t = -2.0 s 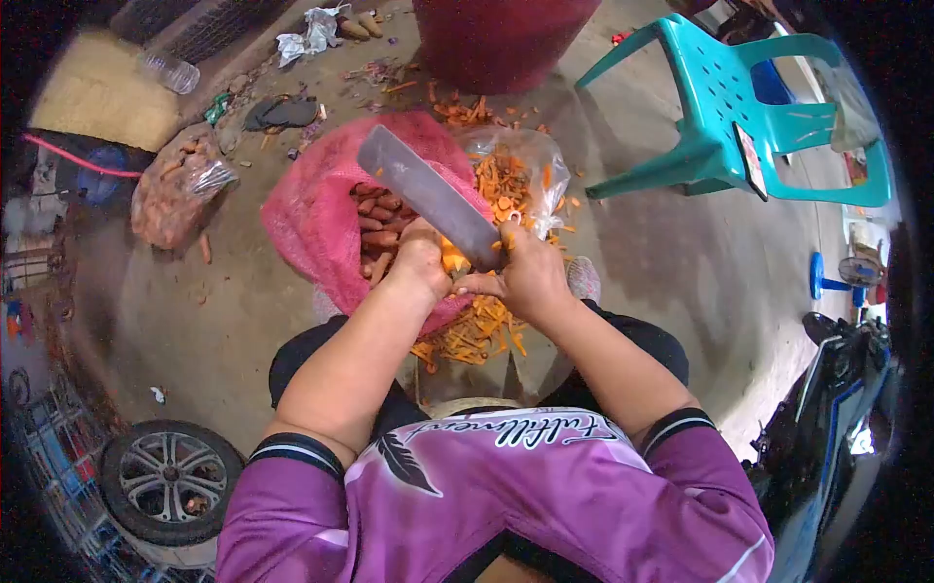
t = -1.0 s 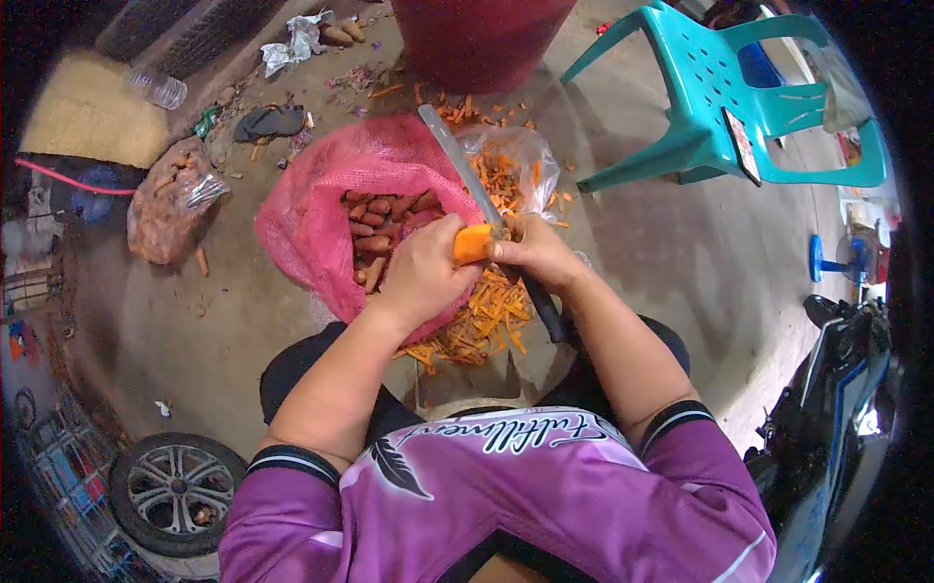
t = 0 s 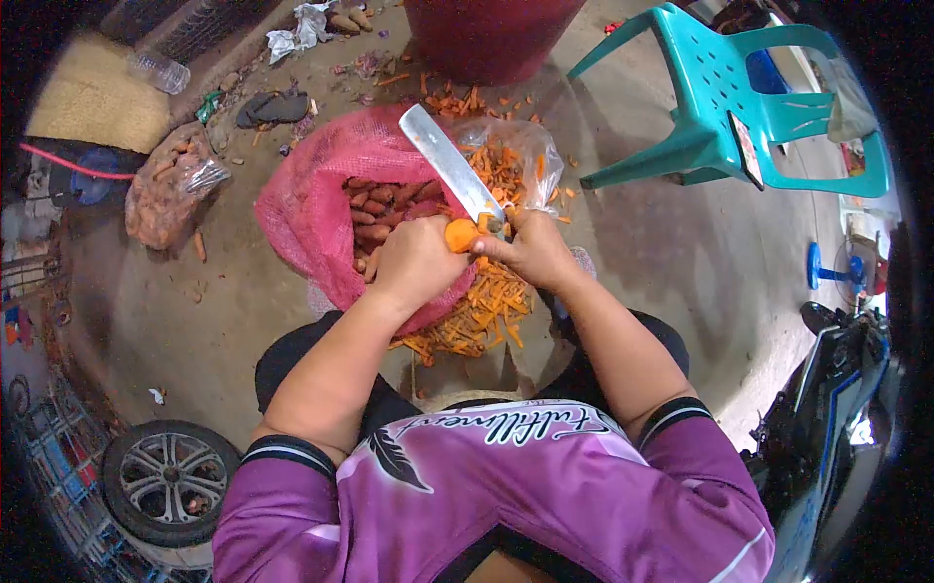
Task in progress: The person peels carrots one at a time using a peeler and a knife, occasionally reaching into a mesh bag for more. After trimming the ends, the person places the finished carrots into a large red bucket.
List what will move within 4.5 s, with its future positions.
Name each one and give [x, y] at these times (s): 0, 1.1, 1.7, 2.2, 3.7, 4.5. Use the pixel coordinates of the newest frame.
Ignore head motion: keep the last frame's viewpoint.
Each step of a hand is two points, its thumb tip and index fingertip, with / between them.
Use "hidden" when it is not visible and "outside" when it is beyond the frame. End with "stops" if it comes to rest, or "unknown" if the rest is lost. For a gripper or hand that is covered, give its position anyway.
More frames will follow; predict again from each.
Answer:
large knife with black handle: [474, 198] [472, 201] [527, 202] [510, 189] hidden hidden
pink peeler: [503, 216] [503, 216] [503, 216] [503, 216] [519, 198] [513, 163]
thick carrot: hidden hidden hidden hidden [463, 247] [446, 235]
left hand: [472, 247]/[448, 242] [478, 269]/[469, 258] outside/[484, 11] [399, 203]/[400, 204] [447, 208]/[477, 216] [422, 201]/[456, 207]
right hand: [469, 248]/[499, 231] [474, 248]/[492, 246] [518, 215]/[536, 232] [500, 213]/[507, 217] [501, 188]/[506, 193] [501, 151]/[509, 160]

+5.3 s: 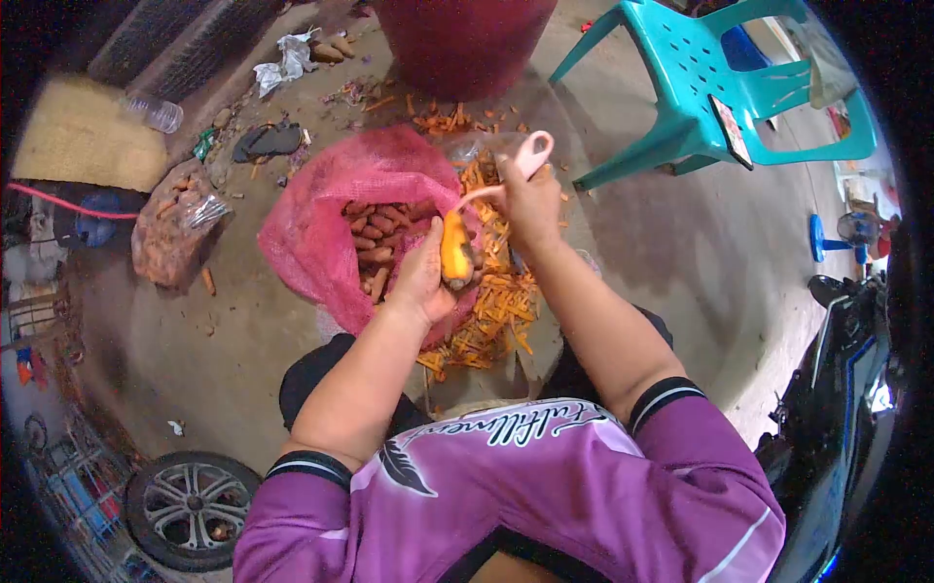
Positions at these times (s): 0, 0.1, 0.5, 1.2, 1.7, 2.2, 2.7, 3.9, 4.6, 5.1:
pink peeler: [511, 178] [487, 195] [523, 171] [535, 172] [525, 175] [477, 222] [488, 205] [487, 208] [485, 206] [473, 223]
thick carrot: [457, 251] [454, 253] [485, 277] [472, 266] [471, 266] [458, 255] [458, 252] [450, 255] [466, 265] [455, 254]
left hand: [434, 217]/[469, 226] [433, 221]/[463, 226] [471, 244]/[500, 258] [459, 238]/[487, 248] [452, 234]/[478, 245] [439, 227]/[465, 229] [439, 224]/[467, 229] [433, 230]/[455, 231] [451, 227]/[477, 237] [448, 227]/[472, 228]
right hand: [502, 161]/[505, 168] [473, 190]/[475, 202] [513, 163]/[518, 170] [527, 158]/[529, 165] [516, 164]/[516, 171] [464, 210]/[463, 220] [478, 196]/[480, 205] [476, 197]/[478, 212] [475, 196]/[478, 198] [461, 208]/[461, 223]

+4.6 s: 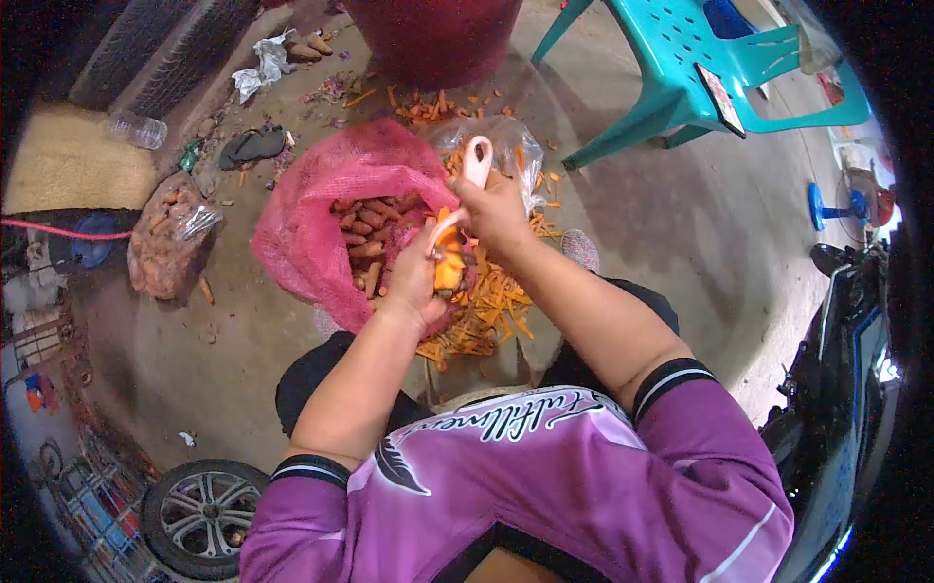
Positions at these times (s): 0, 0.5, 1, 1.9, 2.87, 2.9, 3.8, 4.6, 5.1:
pink peeler: [467, 192] [455, 211] [510, 157] [490, 166] [463, 196] [469, 187] [512, 153] [490, 165] [495, 169]
thick carrot: [448, 255] [436, 245] [468, 263] [440, 246] [441, 246] [443, 249] [466, 242] [448, 240] [443, 225]
left hand: [430, 217]/[458, 225] [425, 217]/[452, 216] [451, 229]/[482, 247] [416, 214]/[446, 219] [425, 216]/[451, 218] [428, 216]/[454, 218] [478, 252]/[476, 229] [466, 258]/[454, 226] [454, 236]/[443, 207]
right hand: [451, 183]/[456, 185] [436, 197]/[439, 212] [501, 145]/[503, 151] [480, 150]/[486, 158] [453, 181]/[457, 188] [455, 179]/[461, 182] [499, 141]/[502, 149] [477, 152]/[483, 162] [483, 150]/[491, 164]

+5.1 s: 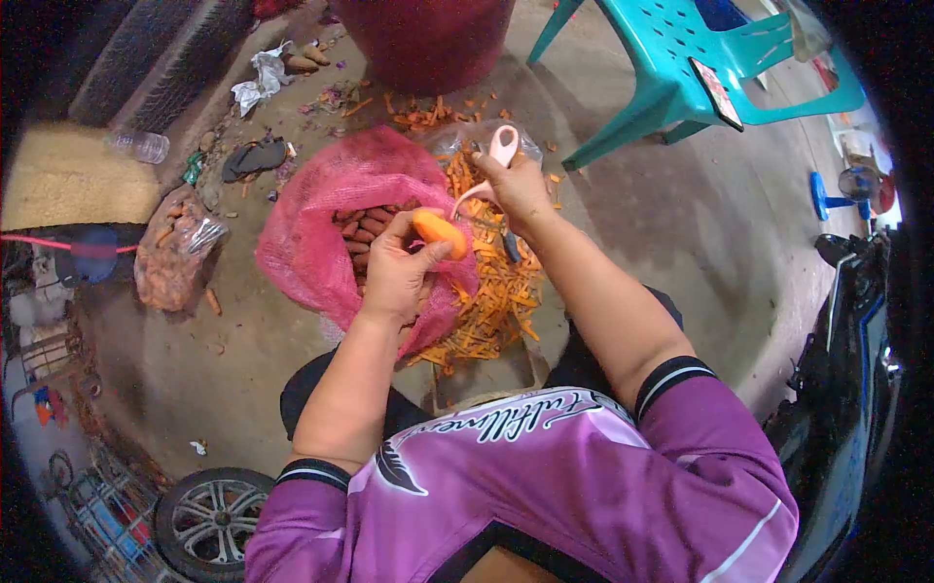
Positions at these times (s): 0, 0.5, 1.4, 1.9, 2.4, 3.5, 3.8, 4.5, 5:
large knife with black handle: [499, 210] [499, 210] [471, 171] [445, 219] [439, 287] [495, 202] [523, 199] [503, 195] [503, 195]
pink peeler: [490, 175] [478, 230] hidden hidden [480, 240] [480, 240] [480, 240] [474, 238] [471, 172]
thick carrot: [439, 233] [404, 217] [431, 252] [460, 279] [470, 322] hidden hidden hidden hidden
slender carrot: hidden hidden hidden hidden hidden hidden hidden [379, 283] [394, 247]
left hand: [451, 244]/[439, 216] [394, 227]/[404, 203] [463, 263]/[446, 250] [475, 299]/[468, 276] [463, 356]/[478, 328] outside [392, 230]/[389, 243] [402, 305]/[395, 292] [389, 239]/[391, 220]
right hand: [478, 157]/[487, 170] [469, 218]/[489, 218] [470, 206]/[486, 205] [469, 307]/[486, 247] [479, 334]/[490, 294] [497, 222]/[520, 237] [524, 205]/[540, 224] [481, 249]/[488, 239] [487, 188]/[478, 180]

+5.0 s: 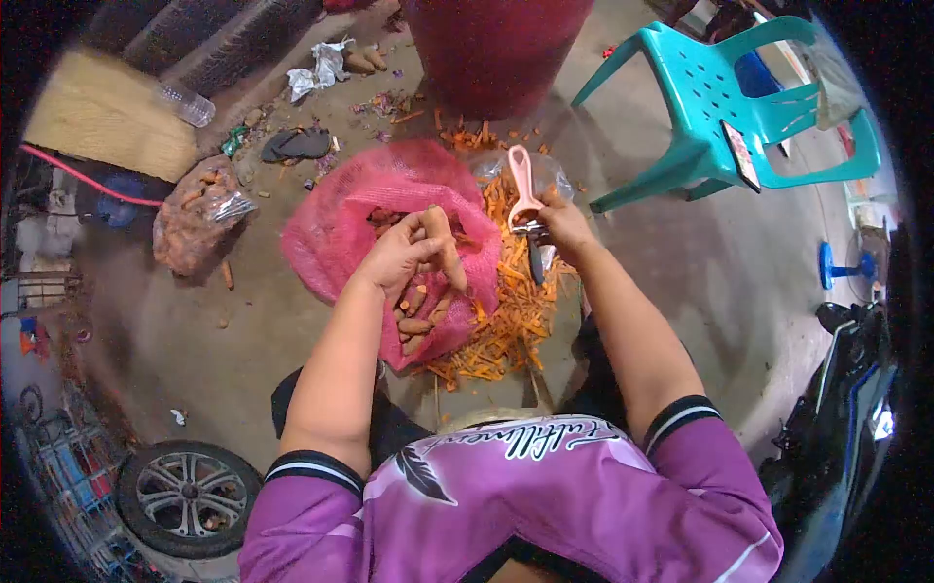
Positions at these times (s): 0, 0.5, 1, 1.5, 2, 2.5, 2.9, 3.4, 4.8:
pink peeler: [524, 192] [576, 216] [581, 177] [520, 221] [582, 184] [556, 199] [523, 242] [576, 196] [548, 211]
slender carrot: [444, 246] [482, 259] [484, 227] [488, 239] [505, 255] [510, 274] [491, 261] [502, 264] [500, 277]
left hand: [442, 237]/[444, 221] [473, 256]/[466, 239] [477, 215]/[497, 215] [473, 224]/[503, 225] [489, 228]/[513, 244] [497, 241]/[522, 252] [482, 237]/[505, 243] [491, 238]/[514, 256] [486, 244]/[512, 260]
right hand: [532, 211]/[524, 203] [569, 201]/[562, 208] [576, 159]/[564, 167] [502, 203]/[507, 221] [571, 164]/[572, 179] [540, 190]/[548, 198] [494, 236]/[502, 242] [565, 176]/[568, 188] [530, 201]/[534, 209]

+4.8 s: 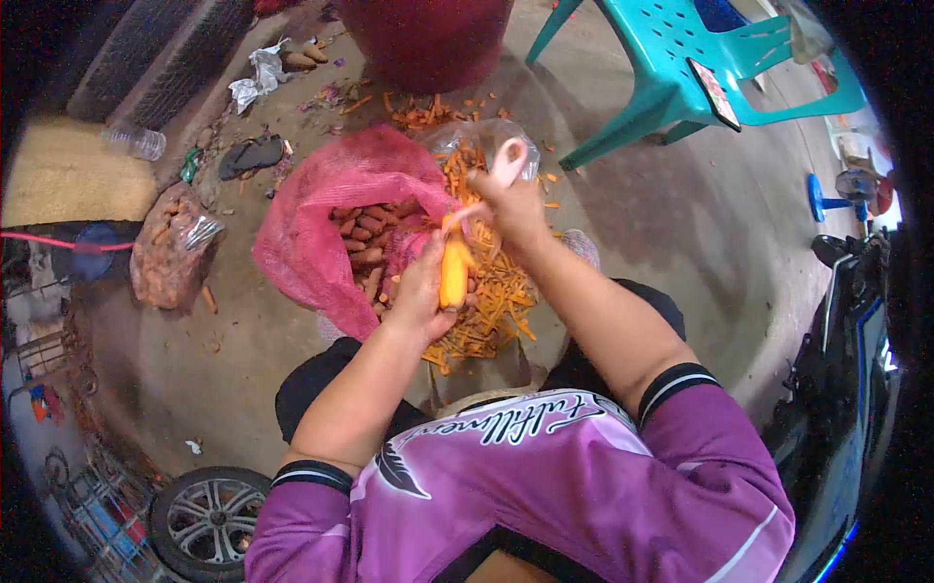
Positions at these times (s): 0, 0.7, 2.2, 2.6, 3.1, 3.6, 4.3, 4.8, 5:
pink peeler: [492, 188] [506, 176] [502, 180] [466, 239] [495, 191] [498, 185] [493, 186] [500, 183] [490, 194]
left hand: [432, 235]/[465, 246] [427, 228]/[457, 239] [439, 241]/[469, 250] [423, 225]/[459, 231] [434, 236]/[466, 245] [472, 251]/[478, 255] [471, 268]/[457, 253] [454, 275]/[448, 247] [451, 274]/[446, 244]
right hand: [474, 178]/[482, 185] [489, 160]/[498, 172] [481, 169]/[491, 178] [440, 235]/[447, 236] [476, 172]/[488, 178] [476, 168]/[486, 176] [475, 170]/[488, 180] [480, 170]/[494, 174] [475, 168]/[483, 179]

